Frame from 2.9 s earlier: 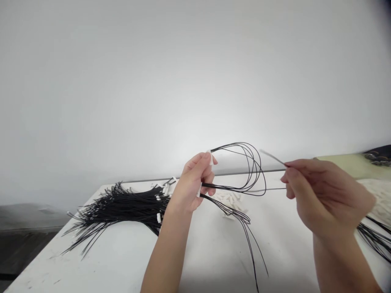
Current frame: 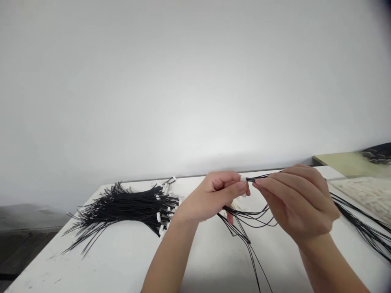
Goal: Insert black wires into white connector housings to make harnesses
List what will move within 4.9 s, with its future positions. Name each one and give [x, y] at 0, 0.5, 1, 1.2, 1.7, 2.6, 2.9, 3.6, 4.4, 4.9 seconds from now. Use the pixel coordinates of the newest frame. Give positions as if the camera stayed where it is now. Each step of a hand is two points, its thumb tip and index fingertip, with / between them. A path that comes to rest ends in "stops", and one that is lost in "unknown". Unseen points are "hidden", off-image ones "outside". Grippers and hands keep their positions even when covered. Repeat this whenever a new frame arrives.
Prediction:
black wire harness with white connectors: [247, 202] [246, 200] [244, 195] [241, 189] [238, 183] [239, 183] [239, 183] [235, 176] [233, 176] [230, 175]
left hand: [248, 184]/[245, 199] [247, 185]/[243, 198] [239, 166]/[239, 181] [231, 159]/[232, 174] [226, 156]/[227, 170] [225, 156]/[228, 170] [223, 155]/[227, 170] [210, 149]/[214, 161] [208, 150]/[213, 162] [208, 150]/[211, 162]
right hand: [257, 181]/[260, 184] [255, 181]/[258, 184] [255, 173]/[260, 168] [248, 195]/[251, 190] [244, 190]/[243, 194] [278, 193]/[280, 206] [285, 202]/[279, 218] [255, 208]/[253, 208] [251, 209]/[254, 218] unknown

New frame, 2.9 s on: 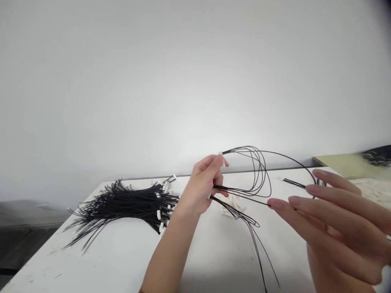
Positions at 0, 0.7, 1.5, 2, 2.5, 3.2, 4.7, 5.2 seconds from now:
black wire harness with white connectors: [238, 181] [234, 173] [232, 173] [230, 173] [244, 188] [246, 191] [243, 190] [237, 175]
left hand: [223, 153]/[226, 168] [210, 147]/[214, 159] [208, 148]/[212, 160] [208, 148]/[211, 159] [229, 158]/[232, 174] [237, 163]/[239, 180] [230, 159]/[233, 175] [213, 152]/[216, 162]
right hand: [283, 199]/[277, 215] [253, 205]/[251, 205] [250, 205]/[252, 215] unknown

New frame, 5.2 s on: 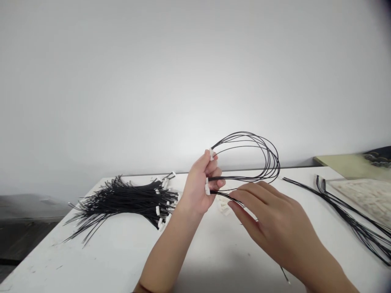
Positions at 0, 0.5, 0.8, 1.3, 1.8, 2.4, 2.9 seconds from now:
black wire harness with white connectors: [236, 173] [236, 173] [236, 174] [232, 171] [235, 175] [248, 185] [250, 187]
left hand: [212, 149]/[216, 159] [213, 148]/[216, 160] [213, 147]/[215, 160] [208, 145]/[212, 157] [215, 149]/[217, 160] [232, 157]/[236, 172] [235, 160]/[239, 174]
right hand: [238, 203]/[233, 201] [237, 195]/[232, 195] [259, 194]/[256, 200] unknown

